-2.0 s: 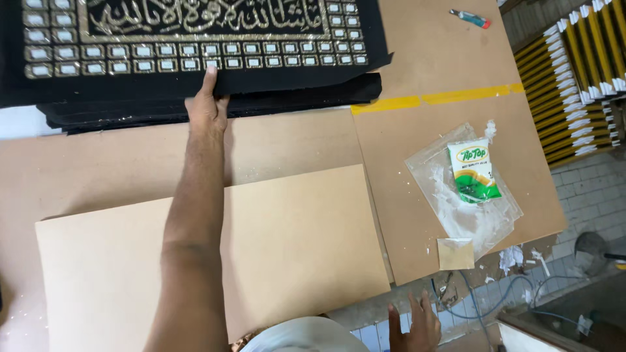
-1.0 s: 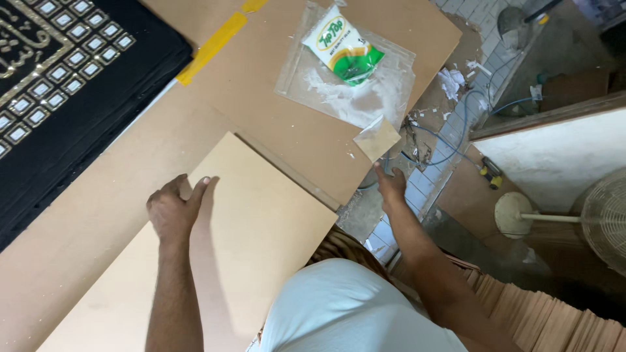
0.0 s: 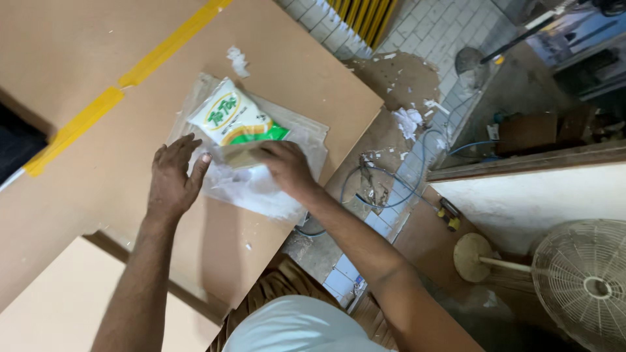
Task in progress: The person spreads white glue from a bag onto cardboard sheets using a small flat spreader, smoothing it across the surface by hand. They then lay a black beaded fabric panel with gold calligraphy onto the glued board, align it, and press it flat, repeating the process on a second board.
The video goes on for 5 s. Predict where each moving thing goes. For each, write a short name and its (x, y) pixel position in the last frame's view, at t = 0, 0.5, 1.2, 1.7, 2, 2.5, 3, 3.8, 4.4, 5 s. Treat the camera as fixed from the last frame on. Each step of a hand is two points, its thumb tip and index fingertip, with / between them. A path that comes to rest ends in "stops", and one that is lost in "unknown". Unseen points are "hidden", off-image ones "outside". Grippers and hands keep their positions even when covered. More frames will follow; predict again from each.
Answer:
large tan cardboard sheet: (78, 318) (78, 318) (78, 318) (78, 318) (78, 318) (78, 318) (78, 318) outside outside outside
small flat tan glue spreader: (245, 154) hidden hidden (248, 163) (260, 165) (287, 194) (279, 195) outside outside outside
left hand: (208, 158)/(199, 143) (250, 124)/(231, 116) (255, 122)/(229, 118) (260, 126)/(227, 117) (262, 127)/(228, 118) (174, 229)/(166, 216) outside outside outside outside
right hand: (268, 163)/(253, 153) (245, 145)/(236, 147) (249, 152)/(247, 153) (259, 164)/(249, 161) (274, 169)/(260, 164) (299, 197)/(280, 194) (293, 213)/(278, 201) outside outside outside

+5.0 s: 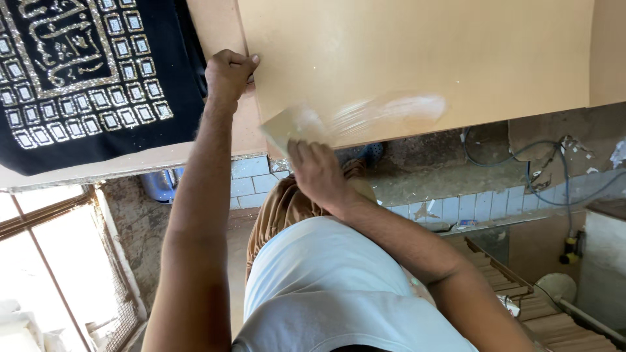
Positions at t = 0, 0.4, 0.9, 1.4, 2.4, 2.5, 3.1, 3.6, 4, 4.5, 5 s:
large tan cardboard sheet: (411, 44) (404, 49) (355, 62) (352, 54) (389, 61) (390, 57) (411, 48) (419, 40) (418, 49) (403, 50) outside
small flat tan glue spreader: (288, 129) (372, 127) (602, 97) (548, 112) (389, 79) (316, 116) (305, 83) (267, 156) (303, 160) (445, 137) (606, 137)
left hand: (258, 57)/(249, 65) (262, 55)/(253, 63) (260, 57)/(252, 67) (275, 41)/(269, 58) (259, 59)/(251, 71) (260, 58)/(252, 70) (259, 55)/(252, 68) (259, 56)/(248, 69) (264, 57)/(250, 62) (260, 45)/(247, 54) (289, 43)/(262, 41)
right hand: (292, 151)/(295, 139) (384, 138)/(376, 134) (593, 120)/(601, 110) (553, 136)/(562, 118) (388, 97)/(390, 81) (341, 133)/(338, 117) (323, 113)/(304, 94) (294, 166)/(285, 151) (318, 170)/(317, 160) (452, 154)/(445, 147) (604, 157)/(604, 147)

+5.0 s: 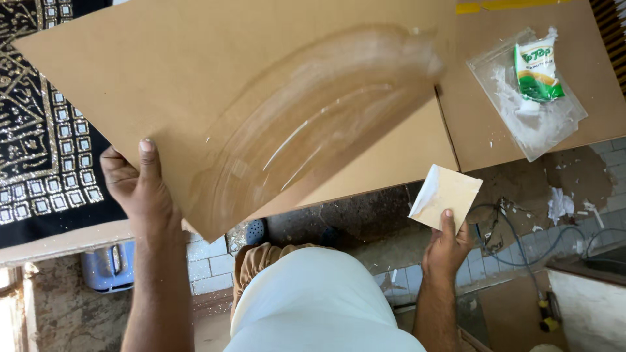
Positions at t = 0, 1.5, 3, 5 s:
large tan cardboard sheet: (254, 83) (286, 132) (334, 147) hidden
small flat tan glue spreader: (446, 198) (342, 229) (417, 286) (541, 110)
left hand: (147, 146)/(132, 145) (261, 171)/(260, 140) (311, 249)/(314, 225) unknown
right hand: (448, 214)/(449, 206) (354, 247)/(349, 232) (417, 301)/(412, 292) (540, 128)/(548, 113)

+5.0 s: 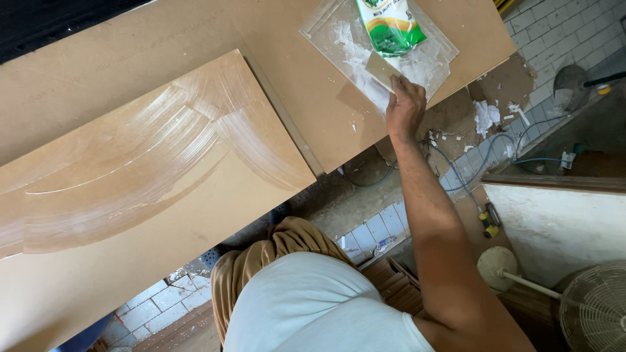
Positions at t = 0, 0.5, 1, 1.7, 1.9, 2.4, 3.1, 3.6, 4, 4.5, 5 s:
large tan cardboard sheet: hidden (123, 198) (122, 185) (118, 196) (109, 205) (111, 205) (103, 206) (101, 212) (97, 210) (109, 202) (117, 200)
small flat tan glue spreader: (384, 72) (356, 113) (253, 222) (177, 237) (256, 156) (187, 180) (160, 156) outside (80, 341) (128, 308) (128, 296)
right hand: (390, 95)/(391, 76) (366, 121)/(361, 120) (276, 228)/(259, 218) (199, 252)/(202, 243) (251, 173)/(253, 163) (198, 204)/(199, 188) (172, 177)/(172, 170) (80, 339)/(69, 336) (110, 322)/(96, 319) (156, 297)/(147, 296) (155, 303)/(155, 297)

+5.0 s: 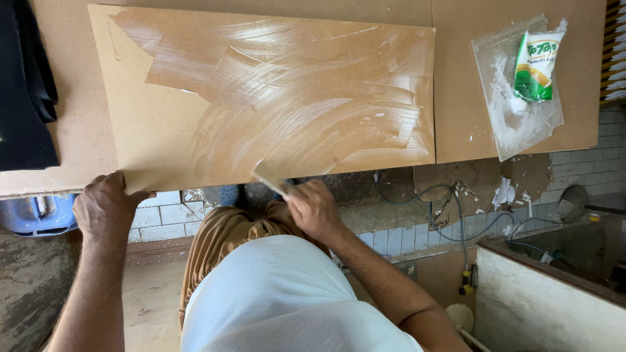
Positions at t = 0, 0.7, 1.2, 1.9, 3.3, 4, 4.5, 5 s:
large tan cardboard sheet: (274, 98) (260, 89) (242, 87) (239, 89) (259, 102) outside (307, 44) (298, 62)
small flat tan glue spreader: (271, 179) (164, 189) (115, 186) (120, 173) (377, 222) (436, 210) (381, 199) (293, 211)
left hand: (156, 196)/(121, 194) (116, 122)/(110, 124) (120, 123)/(114, 125) (119, 123)/(114, 126) (53, 94)/(29, 87) (298, 188)/(301, 185) (213, 102)/(213, 96) (215, 89)/(223, 93)
right hand: (291, 196)/(290, 190) (187, 205)/(170, 192) (140, 209)/(141, 196) (136, 193)/(132, 181) (373, 238)/(369, 232) (435, 224)/(428, 218) (382, 215)/(380, 207) (308, 226)/(302, 212)

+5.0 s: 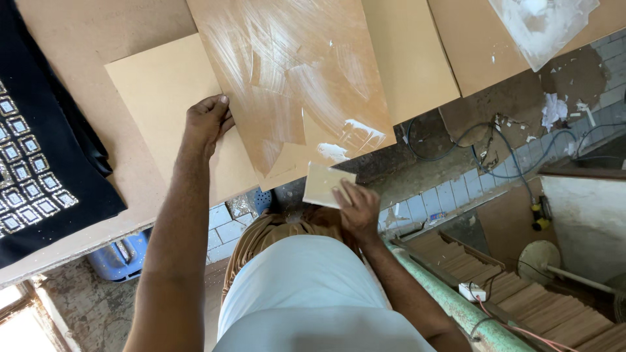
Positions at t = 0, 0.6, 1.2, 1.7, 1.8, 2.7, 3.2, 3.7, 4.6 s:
large tan cardboard sheet: (289, 44) (289, 61) (284, 61) (282, 47) (287, 47) (309, 91) (299, 79) (269, 96) (304, 73)
small flat tan glue spreader: (329, 185) (301, 162) (345, 102) (333, 185) (364, 188) (460, 90) (430, 79) (513, 59) (513, 59)
left hand: (224, 97)/(232, 99) (225, 98)/(231, 99) (224, 96)/(230, 98) (229, 98)/(234, 98) (249, 114)/(253, 113) (234, 196)/(177, 160) (219, 204)/(154, 180) (218, 191)/(157, 169) (213, 201)/(137, 183)
right hand: (347, 195)/(338, 183) (313, 182)/(313, 176) (331, 129)/(334, 119) (336, 201)/(332, 195) (367, 205)/(361, 197) (480, 97)/(472, 96) (455, 78)/(452, 65) (524, 63)/(511, 64) (442, 100)/(454, 85)

